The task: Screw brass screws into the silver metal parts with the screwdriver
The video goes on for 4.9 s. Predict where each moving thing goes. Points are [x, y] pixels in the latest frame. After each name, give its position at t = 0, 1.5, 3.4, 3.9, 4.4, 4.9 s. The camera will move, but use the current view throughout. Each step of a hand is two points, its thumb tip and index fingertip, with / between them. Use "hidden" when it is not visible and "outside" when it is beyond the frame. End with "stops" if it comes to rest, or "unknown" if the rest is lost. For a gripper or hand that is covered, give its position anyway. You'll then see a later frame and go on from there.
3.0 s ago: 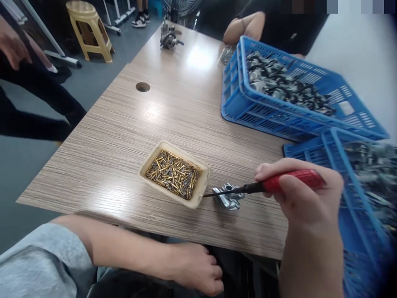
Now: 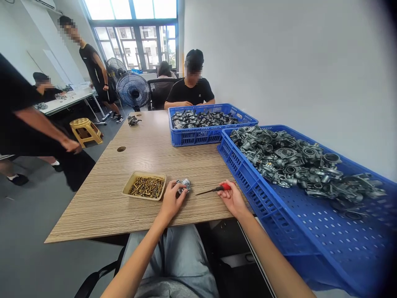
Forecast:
red-handled screwdriver: [216, 190] [208, 195] hidden [201, 198] stops
left hand: [185, 190]/[186, 188] [184, 196]/[185, 193] [184, 199]/[179, 186] [183, 196]/[178, 186] stops
right hand: [226, 179]/[223, 185] [213, 200]/[208, 196] unknown

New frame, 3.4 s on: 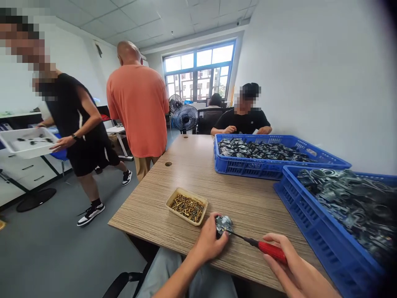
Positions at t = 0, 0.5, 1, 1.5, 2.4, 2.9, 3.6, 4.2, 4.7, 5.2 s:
red-handled screwdriver: hidden [256, 243] [256, 243] [256, 241] [263, 251] [271, 253] [267, 252] [264, 253] stops
left hand: [226, 235]/[222, 217] [226, 231]/[222, 217] [226, 230]/[222, 217] [225, 230]/[222, 217] [229, 235]/[224, 212] [230, 250]/[224, 216] [223, 243]/[225, 221] [229, 244]/[223, 219] stops

